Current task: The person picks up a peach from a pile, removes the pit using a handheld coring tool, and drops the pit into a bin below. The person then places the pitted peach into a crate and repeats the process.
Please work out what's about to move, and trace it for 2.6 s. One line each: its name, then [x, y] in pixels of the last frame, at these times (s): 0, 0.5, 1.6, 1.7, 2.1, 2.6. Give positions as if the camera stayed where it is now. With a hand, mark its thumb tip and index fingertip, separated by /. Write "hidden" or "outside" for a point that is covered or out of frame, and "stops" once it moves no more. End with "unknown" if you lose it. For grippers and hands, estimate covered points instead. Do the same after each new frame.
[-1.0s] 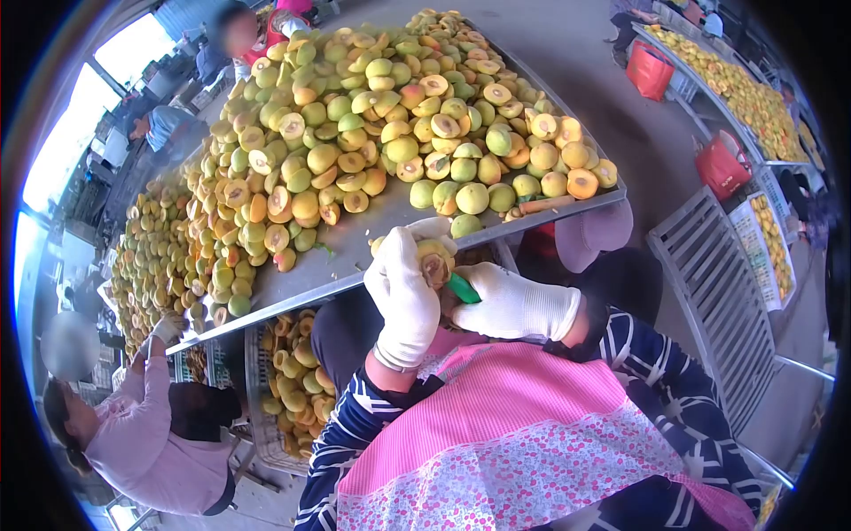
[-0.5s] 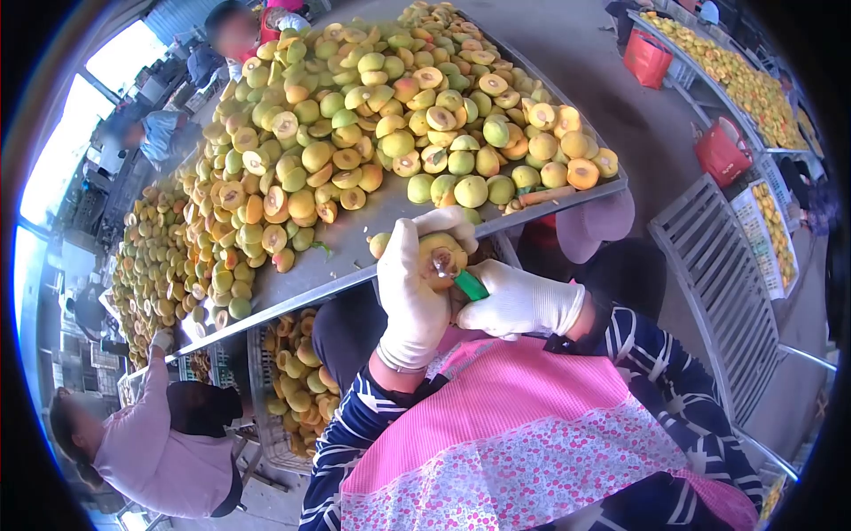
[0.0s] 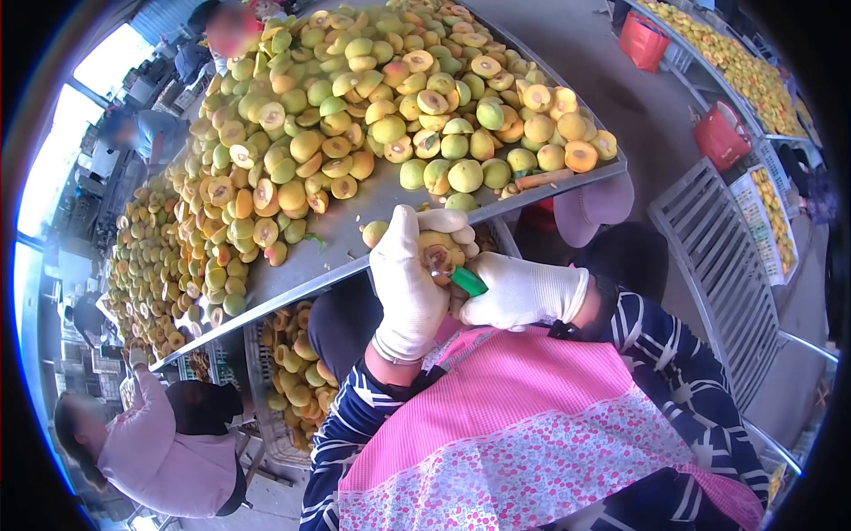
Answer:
yellow peach half: [437, 255] [445, 253] [399, 252] [331, 281] hidden hidden
green-handled coring tool: [467, 279] [471, 276] [457, 293] [463, 296] [485, 282] [482, 263]
peach pit: [437, 259] [445, 258] [435, 273] [439, 283] [466, 279] [459, 256]
left hand: [393, 209]/[453, 219] [415, 207]/[459, 227] [348, 211]/[421, 222] [288, 256]/[341, 251] [314, 262]/[296, 247] [338, 217]/[362, 207]
right hand: [472, 318]/[477, 317] [460, 305]/[463, 301] [466, 343]/[460, 348] [470, 334]/[474, 332] [492, 289]/[495, 281] [483, 274]/[487, 264]

